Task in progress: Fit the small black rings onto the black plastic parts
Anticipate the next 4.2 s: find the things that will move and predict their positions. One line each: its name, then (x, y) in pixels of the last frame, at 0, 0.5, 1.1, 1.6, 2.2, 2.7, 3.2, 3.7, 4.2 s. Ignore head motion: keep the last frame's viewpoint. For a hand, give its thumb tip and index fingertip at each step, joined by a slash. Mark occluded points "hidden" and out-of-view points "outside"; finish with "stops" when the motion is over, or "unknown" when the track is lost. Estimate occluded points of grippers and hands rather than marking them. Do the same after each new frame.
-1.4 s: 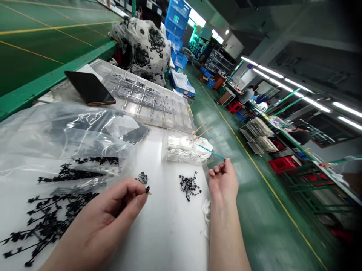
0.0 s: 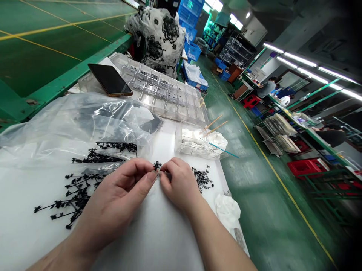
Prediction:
black plastic stem part: (157, 172) (164, 176) (169, 182) (171, 184) (172, 186) (170, 186) (166, 181) (159, 178) (159, 176)
small black ring: (160, 172) (176, 170) (180, 178) (173, 183) hidden hidden hidden hidden hidden
left hand: (155, 172)/(155, 173) (163, 178)/(162, 185) (169, 182)/(166, 195) (169, 185)/(168, 198) (167, 186)/(168, 192) (163, 180)/(163, 181) (166, 180)/(164, 178) (157, 181)/(149, 175) (159, 178)/(149, 173)
right hand: (162, 173)/(161, 175) (177, 168)/(174, 167) (177, 182)/(179, 178) (170, 186)/(171, 180) (173, 190)/(176, 189) (169, 194)/(173, 190) (160, 195)/(164, 197) (243, 155)/(245, 156) (241, 150)/(238, 158)

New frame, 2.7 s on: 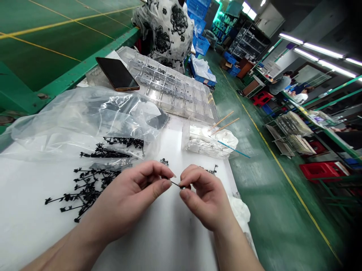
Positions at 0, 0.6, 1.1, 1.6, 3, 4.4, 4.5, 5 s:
thin blue-handled brush: (233, 149) (233, 149) (237, 149) (236, 147) (207, 168) (207, 168) (213, 165) (235, 146)
black plastic stem part: (178, 185) (173, 179) (166, 176) (167, 173) (168, 173) (168, 174) (169, 175) (165, 171)
left hand: (170, 178)/(170, 179) (174, 179)/(171, 176) (164, 179)/(156, 172) (166, 176)/(156, 170) (162, 177)/(148, 188) (160, 179)/(149, 191) (161, 179)/(150, 190) (159, 174)/(140, 183)
right hand: (177, 193)/(181, 190) (167, 194)/(171, 196) (257, 155)/(260, 156) (255, 149)/(250, 158) (244, 160)/(242, 162) (244, 160)/(241, 165) (248, 158)/(245, 162) (254, 151)/(252, 157)

